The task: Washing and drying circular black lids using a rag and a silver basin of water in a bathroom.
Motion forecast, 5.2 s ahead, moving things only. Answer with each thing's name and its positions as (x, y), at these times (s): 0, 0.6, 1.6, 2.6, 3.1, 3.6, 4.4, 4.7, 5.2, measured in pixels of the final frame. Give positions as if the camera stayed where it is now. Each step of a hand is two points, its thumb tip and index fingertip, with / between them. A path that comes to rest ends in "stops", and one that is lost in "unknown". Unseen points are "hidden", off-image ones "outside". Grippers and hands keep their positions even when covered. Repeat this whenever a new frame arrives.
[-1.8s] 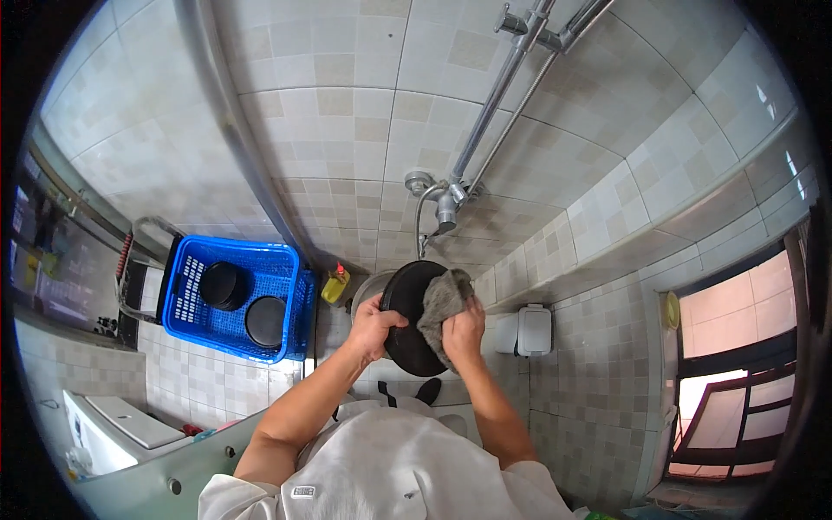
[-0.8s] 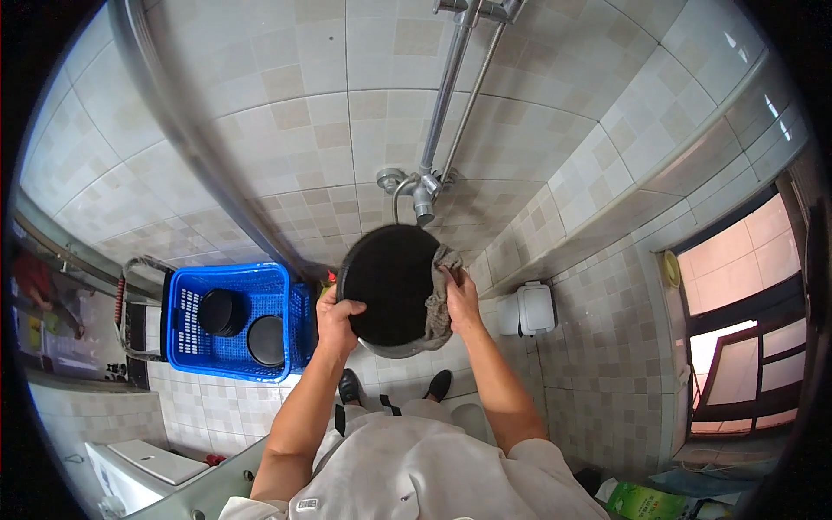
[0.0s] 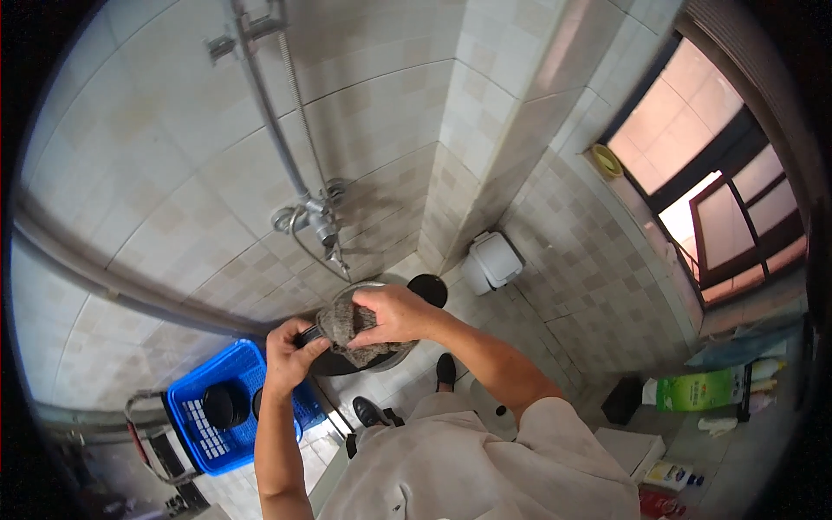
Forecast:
round black lid: (341, 342) (331, 295) (320, 317) (337, 321) (332, 313) (329, 334) (359, 351) (333, 338) (346, 346)
gray rag: (348, 326) (387, 291) (374, 304) (336, 295) (394, 315) (367, 341) (342, 326) (349, 354) (356, 313)
left hand: (325, 342)/(314, 338) (265, 328)/(281, 317) (280, 343)/(289, 324) (324, 338)/(326, 332) (298, 342)/(307, 331) (322, 345)/(327, 330) (347, 383)/(343, 343) (324, 387)/(321, 345) (335, 392)/(328, 347)
right hand: (356, 339)/(363, 310) (378, 289)/(376, 277) (371, 303)/(364, 291) (342, 311)/(349, 308) (381, 301)/(378, 291) (382, 362)/(375, 355) (354, 326)/(339, 312) (371, 375)/(358, 370) (368, 316)/(366, 306)

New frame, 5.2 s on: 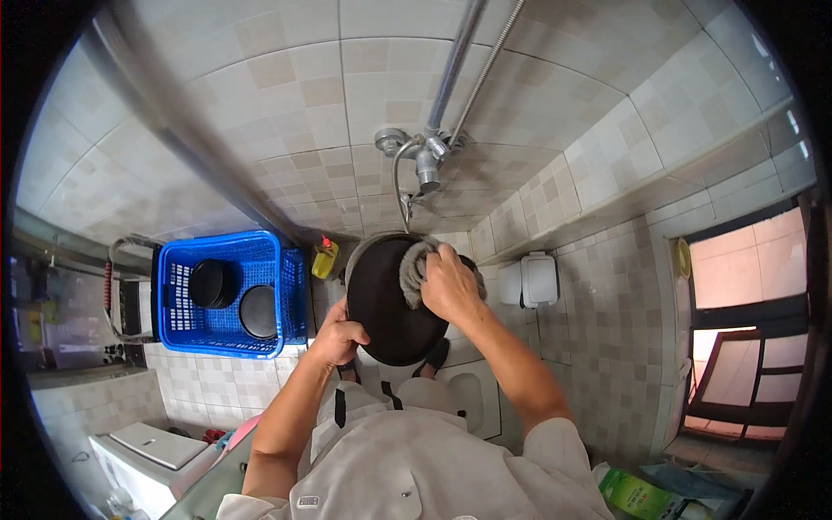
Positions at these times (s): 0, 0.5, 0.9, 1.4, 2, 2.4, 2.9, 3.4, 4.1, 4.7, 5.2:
round black lid: (398, 300) (402, 307) (384, 285) (370, 291) (357, 305) (309, 305) (240, 310) (216, 305) (207, 283) stops
gray rag: (420, 270) (410, 266) (404, 329) (399, 330) (366, 304) (368, 296) (410, 291) (450, 316) (412, 319) (413, 321) (444, 354)
left hand: (363, 341)/(377, 291) (364, 342)/(381, 294) (358, 312)/(360, 278) (321, 292)/(342, 286) (316, 299)/(338, 299) (276, 297)/(295, 298) (234, 328)/(241, 321) (215, 317)/(218, 314) (215, 306)/(218, 307) (404, 339)/(403, 320) (466, 367)/(470, 358)
right hand: (430, 280)/(433, 269) (426, 281)/(423, 268) (424, 338)/(415, 331) (413, 346)/(409, 341) (352, 340)/(338, 330) (370, 310)/(367, 302) (422, 291)/(423, 279) (457, 311)/(461, 302) (422, 321)/(425, 311) (427, 341)/(426, 326) (451, 363)/(447, 357)

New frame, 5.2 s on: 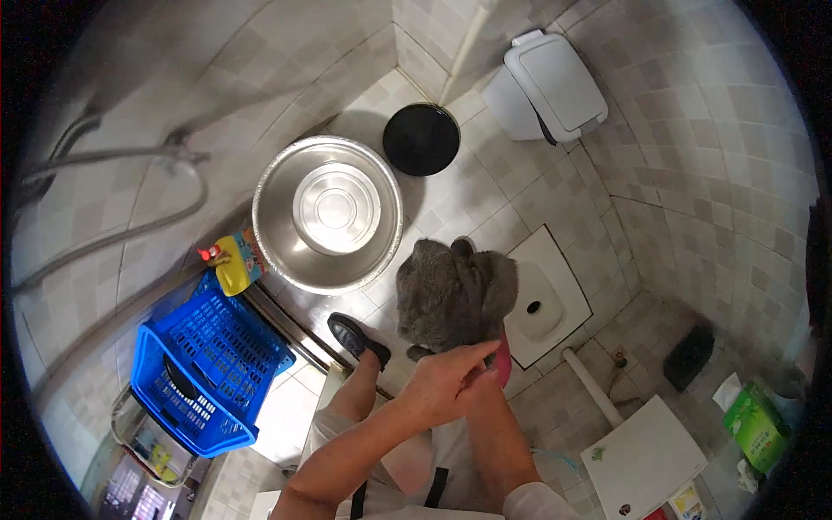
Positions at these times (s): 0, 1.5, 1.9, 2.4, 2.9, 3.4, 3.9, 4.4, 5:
round black lid: (421, 139) (454, 145) (352, 213) (204, 411) outside outside (122, 488) outside hidden
gray rag: (454, 296) (489, 278) (467, 322) (401, 432) hidden hidden (162, 475) hidden hidden
left hand: (487, 374)/(489, 346) (439, 167)/(434, 160) (339, 251)/(320, 225) (216, 433)/(185, 412) (160, 515)/(122, 506) unknown
right hand: (471, 311)/(463, 296) (513, 293)/(501, 284) (492, 319)/(474, 301) (420, 469)/(387, 425) unknown

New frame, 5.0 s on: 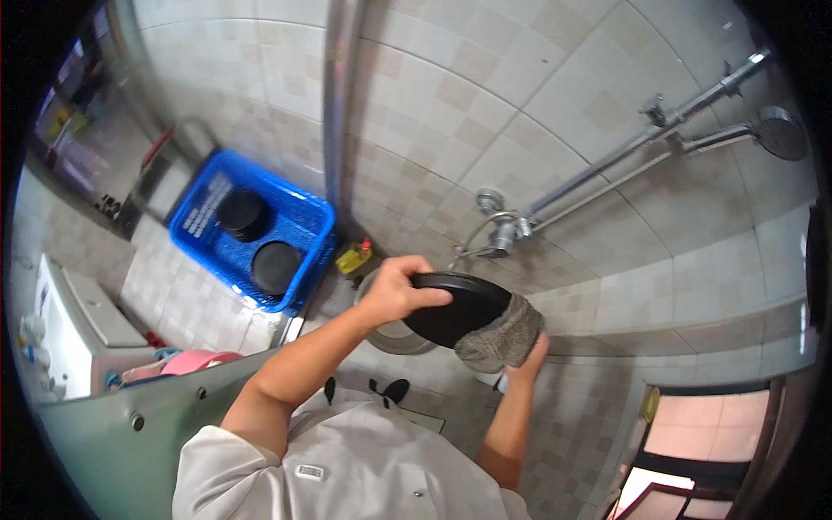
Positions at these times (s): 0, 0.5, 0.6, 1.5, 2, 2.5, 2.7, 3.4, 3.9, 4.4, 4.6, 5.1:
round black lid: (459, 311) (458, 319) (453, 324) (472, 306) (475, 285) (458, 259) (479, 291) (461, 285) (451, 316) (458, 325) (442, 338) (435, 309)
gray rag: (502, 337) (501, 345) (489, 343) (509, 342) (479, 344) (489, 345) (462, 327) (478, 338) (449, 363) (431, 346) (452, 342) (418, 363)
left hand: (447, 299)/(432, 290) (448, 299)/(439, 289) (458, 317)/(446, 301) (452, 270)/(450, 264) (440, 265)/(439, 262) (416, 248)/(419, 242) (444, 283)/(444, 281) (424, 265)/(430, 260) (436, 310)/(445, 303) (413, 351)/(439, 324) (416, 358)/(440, 326) (392, 328)/(419, 291)
right hand: (512, 328)/(519, 317) (507, 340)/(520, 328) (489, 342)/(503, 330) (518, 347)/(530, 332) (484, 337)/(489, 319) (472, 354)/(479, 336) (436, 334)/(453, 310) (494, 333)/(491, 323) (439, 374)/(444, 361) (432, 357)/(447, 324) (446, 332)/(462, 307) (428, 375)/(426, 370)

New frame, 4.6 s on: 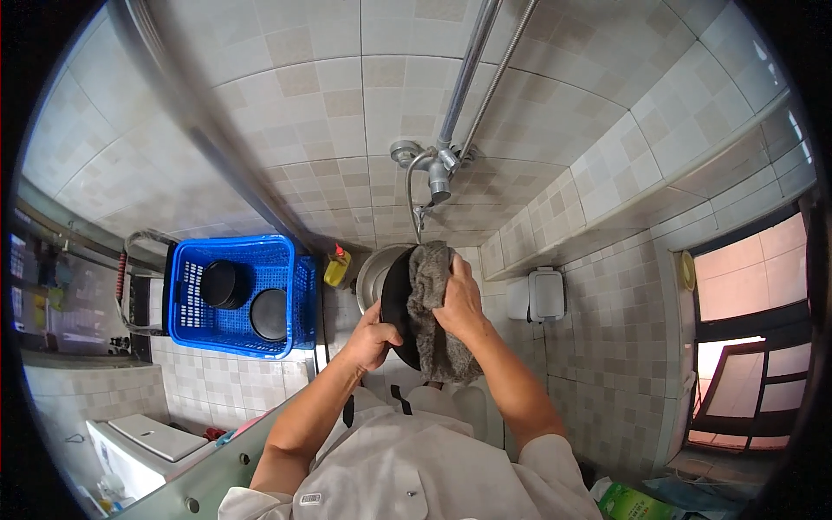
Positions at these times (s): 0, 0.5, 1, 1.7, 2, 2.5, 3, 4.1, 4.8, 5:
round black lid: (416, 308) (395, 284) (418, 305) (395, 291) (413, 306) (404, 312) (395, 292) (379, 289) (287, 315) (286, 322)
gray rag: (434, 305) (410, 343) (420, 273) (404, 332) (391, 336) (438, 310) (400, 342) (414, 367) (445, 331) (448, 300)
left hand: (399, 340)/(410, 297) (360, 323)/(374, 274) (379, 341)/(399, 295) (364, 326)/(371, 280) (373, 335)/(385, 298) (377, 336)/(389, 297) (355, 281)/(370, 277) (341, 280)/(351, 277) (254, 335)/(267, 324) (254, 348)/(266, 334)
right hand: (424, 299)/(427, 267) (426, 348)/(422, 344) (435, 284)/(436, 277) (428, 335)/(425, 328) (391, 318)/(388, 302) (444, 293)/(445, 284) (395, 346)/(390, 341) (416, 339)/(409, 335) (440, 319)/(442, 305) (448, 303)/(453, 292)

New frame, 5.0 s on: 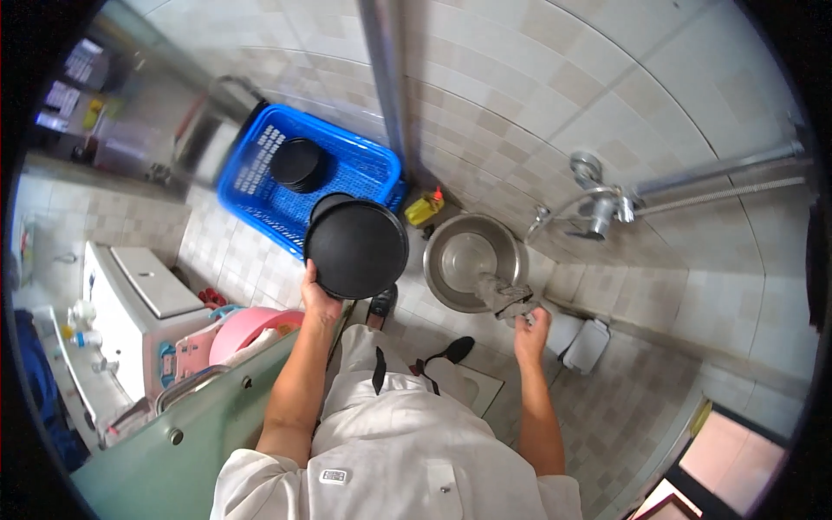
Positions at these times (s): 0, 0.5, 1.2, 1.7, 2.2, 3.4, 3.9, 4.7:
round black lid: (356, 248) (335, 237) (324, 222) (329, 223) (300, 204) (342, 227) (341, 227) (334, 219)
gray rag: (506, 298) (473, 254) stops
left hand: (308, 260)/(328, 249) (305, 254)/(318, 244) (310, 236)/(311, 226) (315, 236)/(316, 229) (291, 223)/(292, 221) (320, 230)/(316, 226) (321, 231)/(309, 226) (350, 295)/(346, 289)
right hand: (521, 319)/(531, 311) (511, 396)/(508, 402) (469, 437)/(478, 435) (465, 408)/(465, 416) (464, 406)/(464, 415) (466, 406)/(472, 421) (481, 444)/(478, 449) (494, 409)/(493, 410)

